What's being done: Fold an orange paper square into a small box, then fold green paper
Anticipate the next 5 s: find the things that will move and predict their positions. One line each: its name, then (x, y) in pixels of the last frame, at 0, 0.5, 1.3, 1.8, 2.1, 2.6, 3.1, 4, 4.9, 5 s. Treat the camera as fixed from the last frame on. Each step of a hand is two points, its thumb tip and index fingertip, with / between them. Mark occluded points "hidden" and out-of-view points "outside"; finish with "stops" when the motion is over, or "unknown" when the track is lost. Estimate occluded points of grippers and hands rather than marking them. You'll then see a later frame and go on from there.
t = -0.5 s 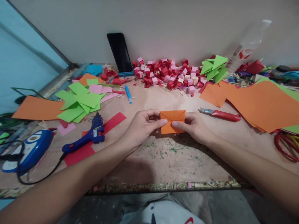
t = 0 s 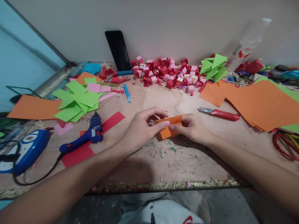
folded orange paper square: (170, 126) (172, 121) (173, 212) hidden hidden hidden hidden (161, 118) (164, 123) (164, 124)
left hand: (171, 123)/(169, 119) (168, 121)/(166, 119) (175, 183)/(180, 185) outside outside outside outside (158, 117)/(158, 116) (162, 123)/(160, 121) (162, 123)/(160, 122)
right hand: (169, 127)/(167, 129) (172, 120)/(170, 118) (144, 180)/(147, 176) unknown

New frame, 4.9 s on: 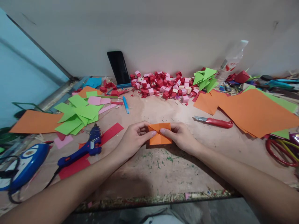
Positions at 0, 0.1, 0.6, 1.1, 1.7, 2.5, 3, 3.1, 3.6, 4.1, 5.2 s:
left hand: (158, 133)/(156, 132) (158, 133)/(156, 132) (157, 129)/(155, 130) (154, 127)/(155, 129) (155, 128)/(155, 127) (152, 130)/(154, 122) (153, 131)/(155, 124) stops

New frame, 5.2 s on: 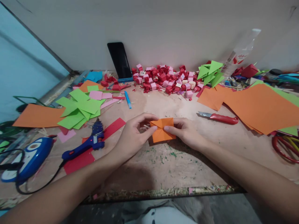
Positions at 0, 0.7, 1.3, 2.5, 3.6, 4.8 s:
folded orange paper square: (163, 129) (162, 129) (163, 130) (171, 123) (158, 110) (162, 118)
left hand: (157, 126)/(158, 120) (157, 126)/(158, 120) (157, 126)/(159, 121) (159, 134)/(164, 132) (154, 117)/(152, 119) (157, 121)/(148, 115)
right hand: (163, 128)/(160, 131) (163, 128)/(160, 130) (163, 128)/(159, 131) (166, 124)/(163, 125) (171, 121)/(173, 111) (168, 125)/(174, 122)

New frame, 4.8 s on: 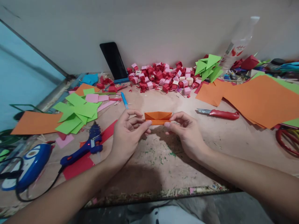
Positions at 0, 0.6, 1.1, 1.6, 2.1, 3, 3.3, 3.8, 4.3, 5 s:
folded orange paper square: (158, 118) (160, 121) (160, 121) (160, 121) (161, 123) (160, 121) (163, 133) (160, 128) (160, 132) (168, 127)
left hand: (152, 122)/(144, 116) (157, 124)/(159, 127) (156, 124)/(157, 129) (157, 126)/(157, 132) (157, 128)/(155, 135) (157, 125)/(152, 135) (160, 131)/(156, 134) (156, 129)/(155, 124) (155, 127)/(159, 123) (161, 139)/(164, 136)
right hand: (164, 126)/(171, 122) (161, 125)/(159, 125) (160, 125)/(160, 128) (160, 125)/(161, 128) (157, 132)/(157, 134) (159, 129)/(161, 137) (162, 133)/(169, 139) (159, 133)/(160, 132) (160, 136)/(158, 130) (164, 122)/(163, 122)

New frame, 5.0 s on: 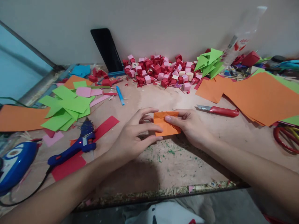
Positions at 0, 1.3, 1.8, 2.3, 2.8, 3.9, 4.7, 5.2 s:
folded orange paper square: (167, 123) (156, 114) (157, 120) (158, 120) (159, 120) (159, 121) (160, 123) (161, 125)
left hand: (160, 135)/(164, 133) (149, 116)/(143, 118) (153, 119)/(153, 117) (157, 121)/(156, 121) (157, 123)/(158, 123) (156, 122)/(157, 129) (156, 123)/(158, 127) (160, 129)/(160, 134)
right hand: (164, 118)/(163, 118) (166, 119)/(167, 118) (160, 123)/(160, 118) (161, 120)/(162, 122) (163, 121)/(162, 119) (160, 122)/(161, 126) (159, 126)/(162, 130) (156, 130)/(160, 135)

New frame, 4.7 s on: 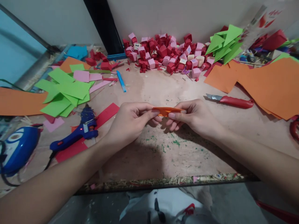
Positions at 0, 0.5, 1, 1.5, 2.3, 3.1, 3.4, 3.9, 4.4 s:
left hand: (162, 111)/(163, 116) (165, 118)/(165, 124) (164, 114)/(162, 123) (165, 117)/(161, 124) (164, 121)/(160, 104) (163, 111)/(163, 106) (165, 109)/(165, 111) (156, 109)/(157, 92) (153, 114)/(167, 112)
right hand: (165, 114)/(167, 119) (162, 119)/(166, 124) (163, 117)/(165, 126) (167, 117)/(171, 124) (166, 116)/(168, 126) (169, 111)/(173, 119) (170, 110)/(172, 118) (168, 111)/(166, 115) (170, 107)/(169, 111)

